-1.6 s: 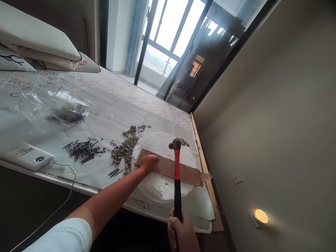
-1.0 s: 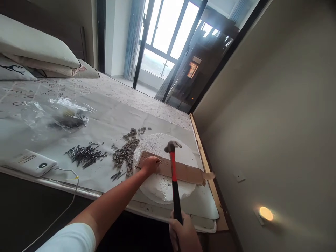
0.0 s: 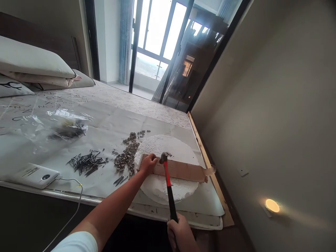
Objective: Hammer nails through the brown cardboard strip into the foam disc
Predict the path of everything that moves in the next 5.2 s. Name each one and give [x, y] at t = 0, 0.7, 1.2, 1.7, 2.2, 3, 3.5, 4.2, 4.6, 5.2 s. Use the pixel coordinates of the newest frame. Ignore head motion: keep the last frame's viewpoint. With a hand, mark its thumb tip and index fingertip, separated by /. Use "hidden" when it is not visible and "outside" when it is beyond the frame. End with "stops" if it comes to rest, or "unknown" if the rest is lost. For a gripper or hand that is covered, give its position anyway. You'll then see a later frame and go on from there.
red and black claw hammer: [169, 185] [164, 195] [166, 201] [188, 203] [197, 211] [202, 209] [200, 209] [199, 208] [197, 207] [189, 187]
small dark nail: hidden hidden hidden hidden [144, 162] [167, 157] [167, 160] [166, 161] stops
left hand: [155, 159]/[157, 160] [138, 164]/[141, 164] [120, 182]/[121, 180] [126, 178]/[125, 178] [142, 163]/[144, 159] [168, 155]/[166, 158] [169, 159]/[163, 163] [168, 161]/[164, 164] [167, 161]/[162, 164] [165, 165]/[162, 167]
right hand: [167, 222]/[171, 224] [161, 232]/[162, 231] [159, 233]/[160, 225] [181, 244]/[182, 236] outside [201, 251]/[198, 251] [198, 251]/[196, 251] [198, 250]/[195, 250] [198, 249]/[195, 251] [188, 221]/[189, 220]

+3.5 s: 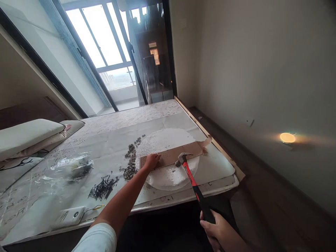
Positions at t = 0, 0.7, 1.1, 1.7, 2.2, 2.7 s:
red and black claw hammer: [194, 185] [192, 184] [189, 184] [173, 172] [168, 166] [165, 174]
left hand: [161, 155]/[157, 161] [161, 157]/[160, 160] [160, 157]/[158, 161] [161, 161]/[161, 163] stops
right hand: [198, 220]/[201, 220] [196, 219]/[199, 220] [194, 219]/[198, 221] [176, 201]/[183, 200] [174, 199]/[177, 195] [174, 203]/[177, 199]

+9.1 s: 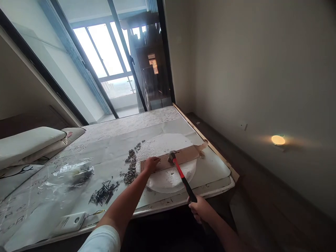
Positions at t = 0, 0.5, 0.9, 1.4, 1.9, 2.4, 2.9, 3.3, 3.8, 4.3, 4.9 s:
red and black claw hammer: [184, 180] [184, 179] [184, 179] [184, 178] [176, 172] [168, 169] [166, 176] [167, 172] [166, 178] [170, 168] [168, 173]
right hand: [189, 206]/[188, 202] [190, 207]/[189, 202] [190, 207]/[189, 202] [190, 206]/[189, 202] [185, 200]/[184, 196] [177, 201]/[177, 196] [176, 202]/[176, 198] [176, 202]/[175, 199] [176, 202]/[178, 200] [179, 200]/[178, 199] [177, 203]/[178, 201]

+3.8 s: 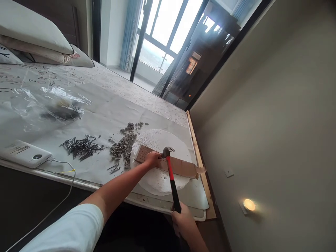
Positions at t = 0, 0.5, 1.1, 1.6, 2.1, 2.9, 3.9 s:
red and black claw hammer: [172, 179] [181, 173] [177, 176] [179, 178] [172, 180] [180, 198] [181, 193]
small dark nail: [160, 157] [162, 156] [162, 156] [160, 155] [160, 150] hidden hidden
left hand: [162, 159]/[161, 160] [163, 158]/[161, 160] [162, 158]/[162, 159] [160, 158]/[162, 155] [160, 151]/[162, 151] [113, 169]/[114, 170] [162, 148]/[162, 150]
right hand: [174, 211]/[176, 210] [176, 210]/[176, 208] [173, 212]/[175, 211] [173, 211]/[175, 210] [171, 216]/[172, 213] [174, 227]/[172, 221] [176, 224]/[173, 217]

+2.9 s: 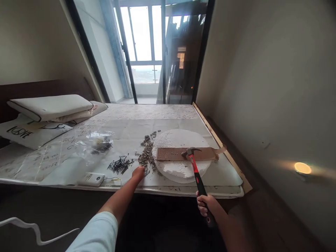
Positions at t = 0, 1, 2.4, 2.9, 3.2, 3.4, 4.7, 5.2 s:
red and black claw hammer: [197, 176] [198, 172] [198, 171] [198, 171] [198, 171] [198, 171] [188, 160] [191, 155]
small dark nail: hidden [174, 146] [178, 148] stops
left hand: [144, 172]/[144, 173] [171, 144]/[171, 145] [180, 147]/[177, 150] [181, 147]/[177, 150] [180, 146]/[176, 150] [181, 147]/[177, 150] [180, 150]/[178, 153] [180, 150]/[178, 154]
right hand: [198, 198]/[196, 195] [199, 196]/[197, 193] [199, 195]/[199, 193] [200, 196]/[199, 194] [200, 195]/[199, 193] [201, 196]/[199, 194] [195, 184]/[196, 182] [195, 183]/[196, 182]

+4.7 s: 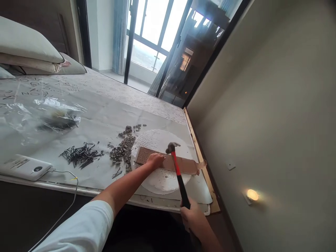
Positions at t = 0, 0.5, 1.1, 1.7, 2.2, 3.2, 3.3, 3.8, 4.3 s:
red and black claw hammer: [178, 175] [182, 170] [183, 171] [179, 175] [178, 174] [182, 192] [183, 191] stops
small dark nail: [164, 157] [164, 155] [164, 155] [164, 157] [161, 150] hidden hidden hidden hidden
left hand: [166, 157]/[162, 159] [165, 157]/[162, 160] [165, 158]/[162, 160] [165, 158]/[162, 161] [161, 150]/[161, 153] [116, 171]/[118, 173] [116, 171]/[119, 171] [125, 161]/[123, 162] [166, 154]/[161, 154]
right hand: [181, 208]/[182, 205] [180, 206]/[181, 204] [181, 206]/[182, 204] [178, 206]/[179, 206] [178, 207]/[179, 206] [178, 221]/[176, 216] [178, 220]/[177, 214] stops

